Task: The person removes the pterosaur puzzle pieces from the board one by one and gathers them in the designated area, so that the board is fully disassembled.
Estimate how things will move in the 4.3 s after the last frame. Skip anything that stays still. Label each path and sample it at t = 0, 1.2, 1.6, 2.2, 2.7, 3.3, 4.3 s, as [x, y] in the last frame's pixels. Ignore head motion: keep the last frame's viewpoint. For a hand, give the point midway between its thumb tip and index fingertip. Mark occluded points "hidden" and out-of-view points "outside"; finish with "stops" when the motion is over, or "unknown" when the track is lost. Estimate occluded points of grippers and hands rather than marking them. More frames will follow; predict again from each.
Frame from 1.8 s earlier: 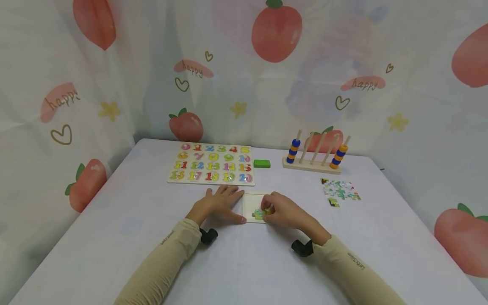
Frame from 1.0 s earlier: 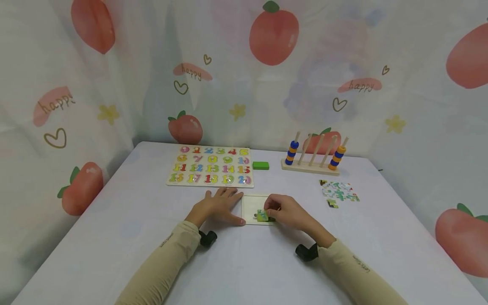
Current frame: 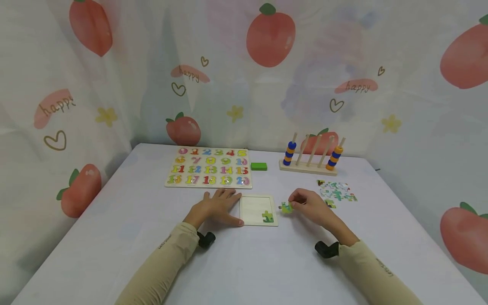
green and teal jigsaw edge piece: [286, 208] [303, 201] [308, 199] [318, 197] [328, 194] [338, 195] [342, 204]
right hand: [298, 203] [315, 196] [320, 195] [331, 192] [340, 190] [350, 191] [355, 202]

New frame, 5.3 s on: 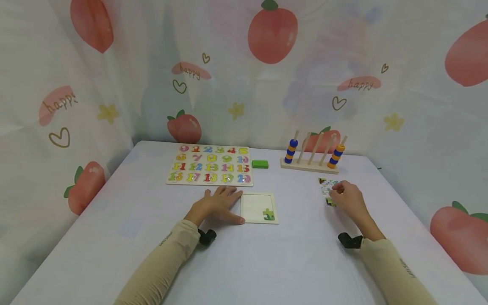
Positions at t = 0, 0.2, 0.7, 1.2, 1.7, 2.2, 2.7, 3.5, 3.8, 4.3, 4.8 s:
green jigsaw corner piece: [268, 215] [268, 215] [268, 215] [268, 215] [268, 215] [268, 214] [269, 214] [274, 211] [286, 206] [299, 204] [315, 200]
right hand: [340, 191] [332, 189] [314, 188] [300, 191] [286, 200] [278, 212] [278, 212] [284, 205] [295, 202] [308, 200] [325, 196]

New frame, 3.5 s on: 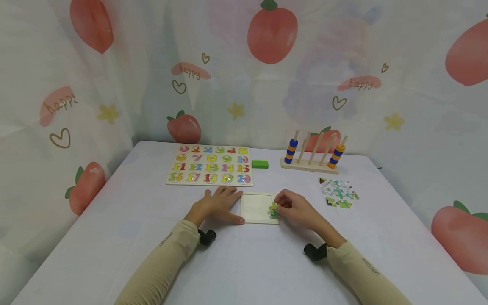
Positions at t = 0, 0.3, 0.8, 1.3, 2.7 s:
green jigsaw corner piece: [274, 211] [286, 206] [299, 204] [315, 200] [352, 199]
right hand: [284, 205] [295, 202] [308, 200] [325, 196] [364, 196]

